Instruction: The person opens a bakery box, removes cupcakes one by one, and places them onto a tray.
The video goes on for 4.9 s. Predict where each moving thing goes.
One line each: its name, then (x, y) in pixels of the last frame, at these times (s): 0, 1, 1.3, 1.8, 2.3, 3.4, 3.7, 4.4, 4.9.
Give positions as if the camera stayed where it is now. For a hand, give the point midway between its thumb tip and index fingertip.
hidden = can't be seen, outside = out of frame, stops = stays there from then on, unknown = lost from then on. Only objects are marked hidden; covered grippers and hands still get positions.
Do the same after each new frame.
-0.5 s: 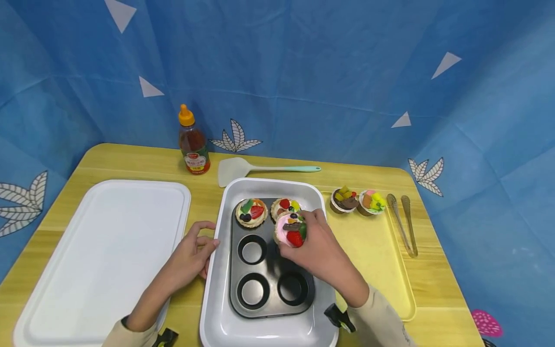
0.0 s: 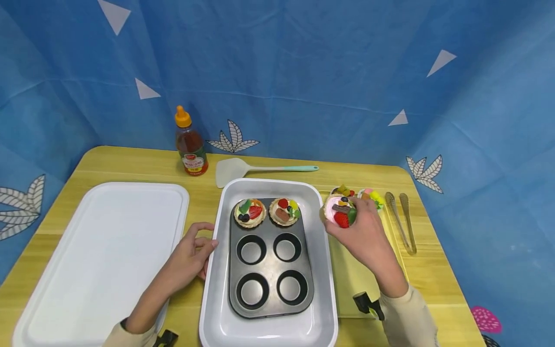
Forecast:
pink frosted cupcake with strawberry: (341, 211) (356, 227) (350, 229) stops
right hand: (340, 209) (356, 225) (351, 228) (350, 229) (351, 228) (350, 205) (333, 197) (299, 188) (286, 200)

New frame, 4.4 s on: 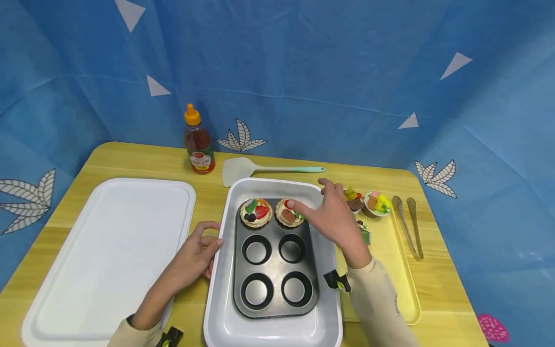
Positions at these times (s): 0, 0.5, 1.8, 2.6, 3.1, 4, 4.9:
cream cupcake with strawberry and brown biscuit: (290, 213) (290, 213) (289, 211) (290, 210) (289, 210) (292, 208) (314, 202)
right hand: (306, 190) (293, 201) (287, 211) (289, 214) (289, 214) (291, 209) (313, 201)

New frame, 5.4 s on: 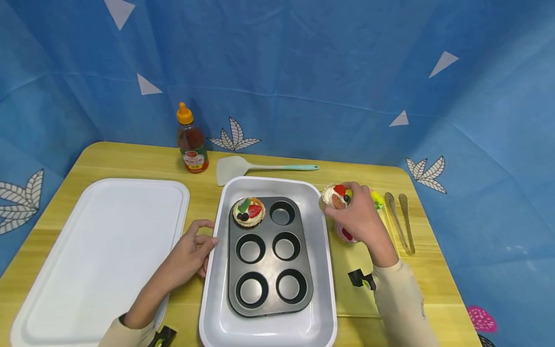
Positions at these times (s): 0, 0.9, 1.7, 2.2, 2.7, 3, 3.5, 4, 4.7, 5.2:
cream cupcake with strawberry and brown biscuit: (337, 198) (390, 208) (385, 223) (383, 226) stops
right hand: (336, 195) (387, 205) (383, 223) (382, 226) (379, 225) (378, 223) (385, 222) (394, 209) (361, 190) (317, 192)

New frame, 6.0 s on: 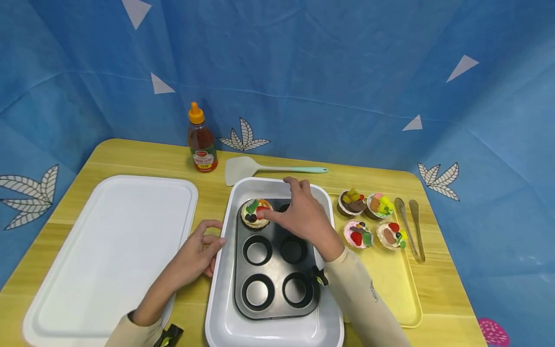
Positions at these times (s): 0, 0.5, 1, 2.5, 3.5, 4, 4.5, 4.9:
cream cupcake with dark berries and green leaf: (257, 213) (257, 213) (255, 211) (256, 210) (256, 207) (263, 204) (284, 205) (319, 193)
right hand: (275, 194) (257, 205) (254, 210) (257, 210) (257, 207) (264, 203) (283, 204) (316, 192)

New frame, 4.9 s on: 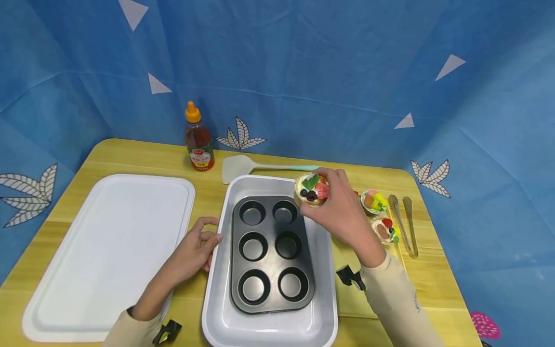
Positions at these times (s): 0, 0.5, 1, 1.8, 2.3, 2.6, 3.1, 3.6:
cream cupcake with dark berries and green leaf: (312, 189) (377, 197) (389, 233) (367, 256) (360, 259) stops
right hand: (310, 188) (371, 194) (382, 230) (363, 253) (357, 256) stops

